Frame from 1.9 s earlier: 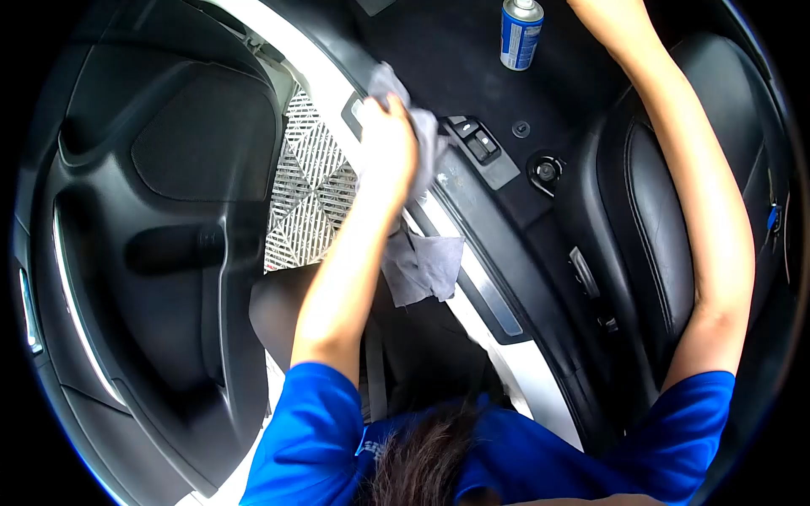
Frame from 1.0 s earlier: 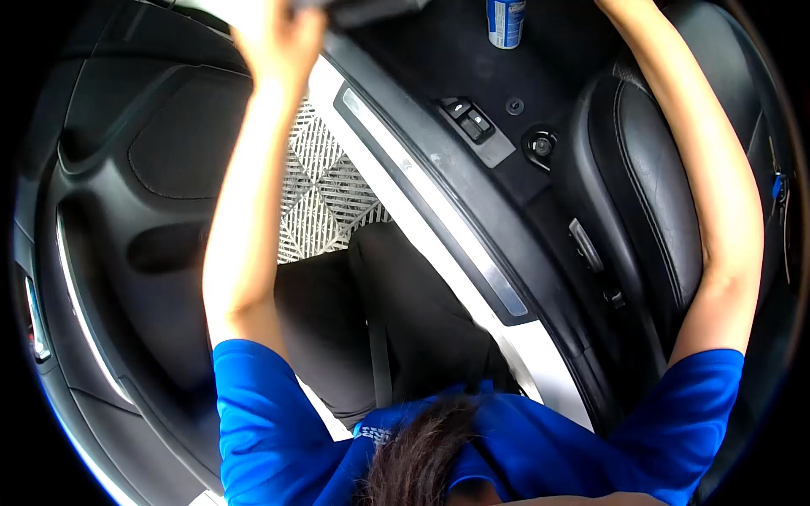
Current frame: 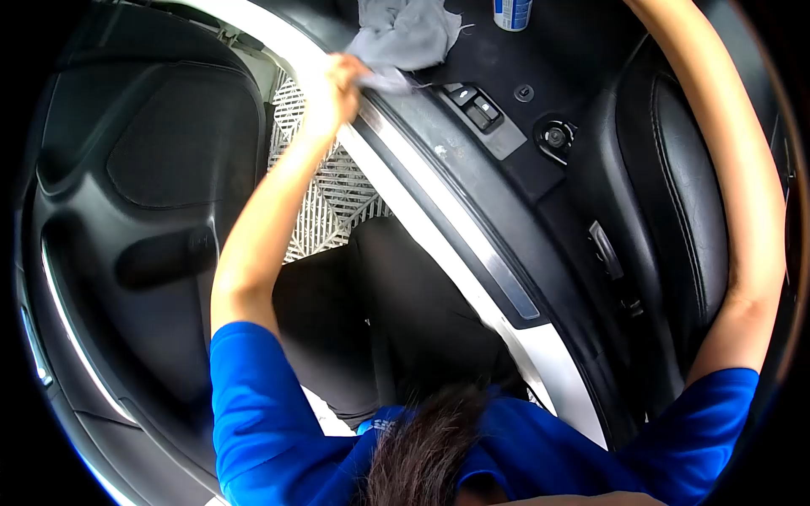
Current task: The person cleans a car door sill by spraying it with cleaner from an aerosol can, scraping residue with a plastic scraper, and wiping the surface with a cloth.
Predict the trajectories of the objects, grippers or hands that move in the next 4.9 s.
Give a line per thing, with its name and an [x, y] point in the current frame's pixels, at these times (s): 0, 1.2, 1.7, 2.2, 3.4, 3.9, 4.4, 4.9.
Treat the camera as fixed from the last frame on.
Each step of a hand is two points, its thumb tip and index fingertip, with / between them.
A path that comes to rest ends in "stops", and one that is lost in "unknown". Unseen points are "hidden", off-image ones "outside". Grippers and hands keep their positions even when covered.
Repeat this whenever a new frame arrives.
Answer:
gray cleaning cloth: [405, 38] hidden hidden hidden [417, 12] stops
orange plastic scraper: hidden hidden hidden hidden hidden [454, 178] [456, 213] [458, 186]

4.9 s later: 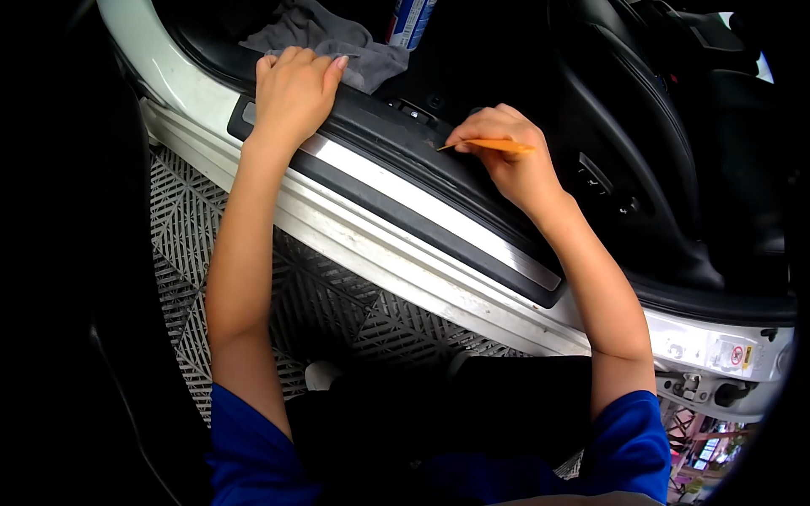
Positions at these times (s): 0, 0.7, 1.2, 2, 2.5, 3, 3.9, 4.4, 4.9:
orange plastic scraper: [487, 145] [480, 156] [493, 153] [485, 143] [486, 143] [488, 110] [468, 95] [462, 93] [496, 91]
right hand: [464, 147]/[455, 142] [454, 152]/[443, 147] [455, 150]/[447, 145] [456, 141]/[447, 138] [457, 141]/[446, 138] [460, 110]/[462, 111] [445, 118]/[448, 130] [441, 118]/[446, 131] [473, 95]/[459, 105]

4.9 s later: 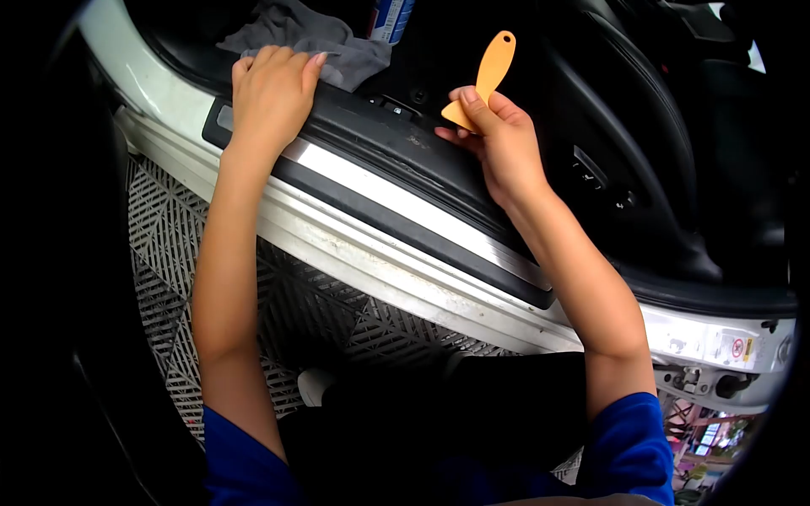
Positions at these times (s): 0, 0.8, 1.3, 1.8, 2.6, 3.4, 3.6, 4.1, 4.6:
blue and white aerosol can: [391, 18] [391, 18] [391, 18] [391, 18] [391, 18] [389, 7] [386, 4] [274, 41] [267, 130]
orange plastic scraper: [482, 82] [447, 80] [444, 78] [482, 74] [431, 48] [505, 55] [525, 62] [488, 83] [561, 66]
left hand: [321, 58]/[305, 68] [322, 58]/[305, 68] [323, 57]/[305, 68] [296, 53]/[294, 46] [357, 44]/[354, 43] outside outside outside outside
right hand: [458, 87]/[443, 99] [424, 112]/[426, 125] [423, 109]/[424, 126] [455, 87]/[438, 96] [389, 36]/[374, 35] [481, 41]/[475, 33] [507, 42]/[497, 29] [485, 40]/[433, 36] [562, 37]/[503, 35]

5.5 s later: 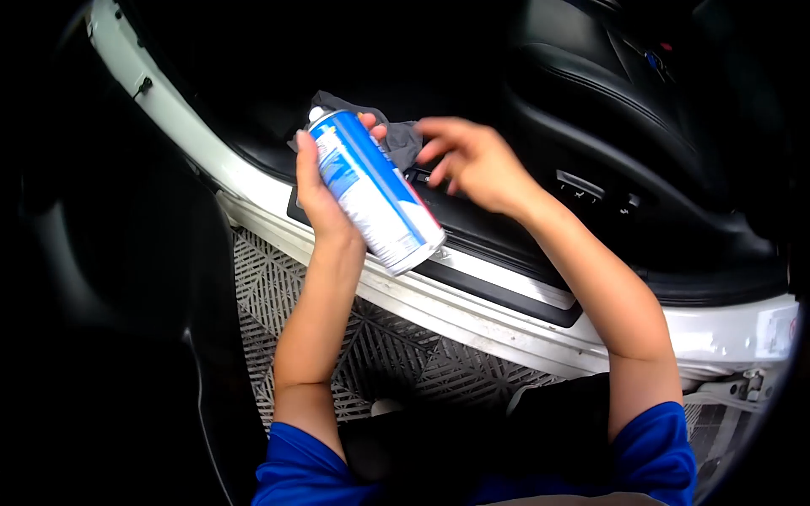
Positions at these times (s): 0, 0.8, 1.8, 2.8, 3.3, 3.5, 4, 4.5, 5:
blue and white aerosol can: [375, 190] [502, 204] [434, 196] [446, 192] [511, 100] [462, 184] [435, 196] [443, 195] [454, 196]
orange plastic scraper: hidden [319, 143] [315, 165] [334, 181] [332, 181] [333, 179] [337, 177] stops
left hand: [300, 134]/[356, 119] [307, 158]/[288, 106] [315, 150]/[330, 162] [349, 183]/[340, 180] stops
right hand: [431, 167]/[414, 130] [463, 171]/[463, 118] [405, 205]/[372, 169] [416, 203]/[380, 165] [501, 87]/outside [475, 159]/[452, 58] [409, 203]/[374, 170] [409, 208]/[378, 168] [426, 208]/[389, 171]

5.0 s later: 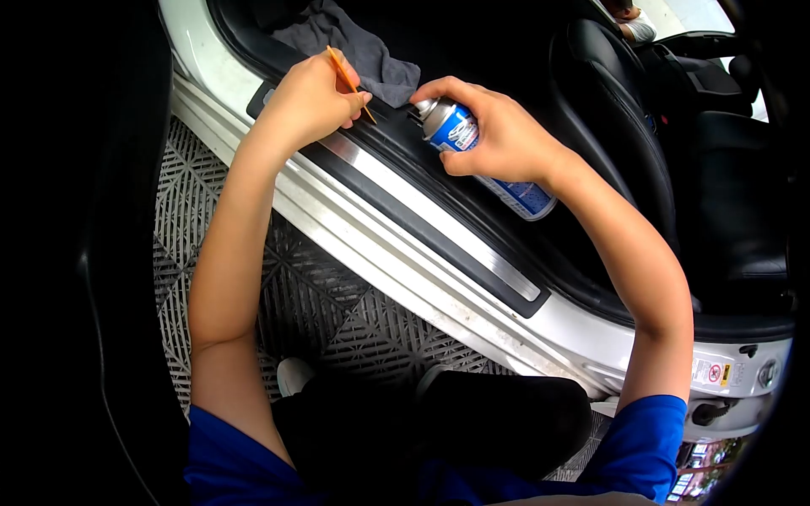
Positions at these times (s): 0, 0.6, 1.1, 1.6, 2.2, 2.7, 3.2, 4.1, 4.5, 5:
blue and white aerosol can: [485, 158] [532, 194] [551, 171] [624, 145] [518, 188] [520, 198] [517, 194] [486, 124] [676, 64] [479, 138]
orange plastic scraper: [351, 82] [350, 82] [351, 82] [350, 81] [346, 83] [348, 82] [348, 81] [322, 79] [270, 38] [306, 74]
left hand: [364, 95]/[347, 87] [366, 94]/[350, 89] [364, 93]/[351, 87] [366, 90]/[352, 94] [362, 92]/[347, 88] [363, 91]/[346, 85] [364, 93]/[349, 90] [338, 88]/[323, 81] [301, 30]/[285, 31] [324, 79]/[306, 77]
right hand: [452, 159]/[422, 101] [506, 197]/[476, 142] [526, 175]/[528, 98] [702, 118]/[709, 74] [491, 183]/[472, 118] [491, 195]/[468, 138] [487, 189]/[465, 127] [453, 123]/[436, 54] [675, 40]/[656, 11] [448, 135]/[414, 76]

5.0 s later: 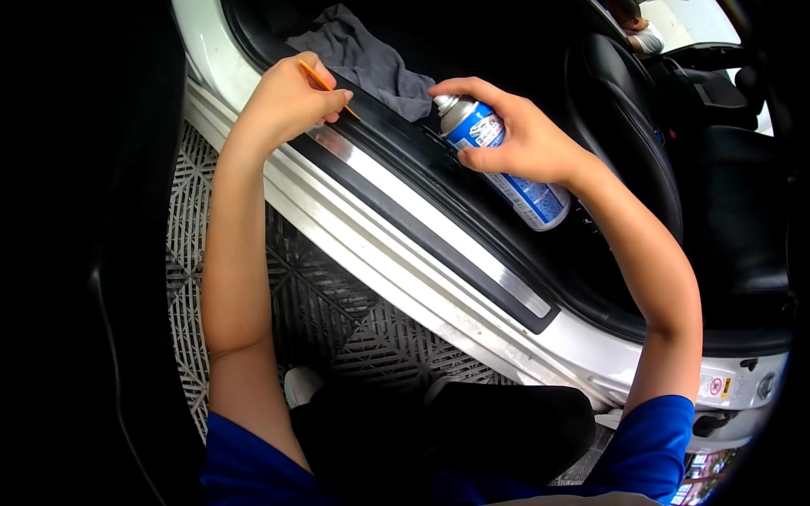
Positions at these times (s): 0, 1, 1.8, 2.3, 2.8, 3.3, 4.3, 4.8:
blue and white aerosol can: [502, 162] [495, 159] [489, 142] [624, 80] [501, 137] [495, 149] [451, 111] [513, 56]
orange plastic scraper: [328, 87] [323, 87] [333, 89] [274, 46] [287, 54] [292, 54] [294, 77] [295, 80]
left hand: [346, 94]/[328, 90] [339, 91]/[325, 89] [350, 94]/[333, 92] [301, 33]/[292, 35] [311, 44]/[300, 46] [314, 46]/[302, 49] [304, 81]/[296, 77] [305, 83]/[297, 76]
right hand: [472, 158]/[439, 96] [466, 161]/[440, 100] [452, 134]/[435, 72] [610, 74]/[600, 18] [470, 127]/[444, 64] [461, 145]/[434, 95] [408, 108]/[384, 49] [478, 20]/outside

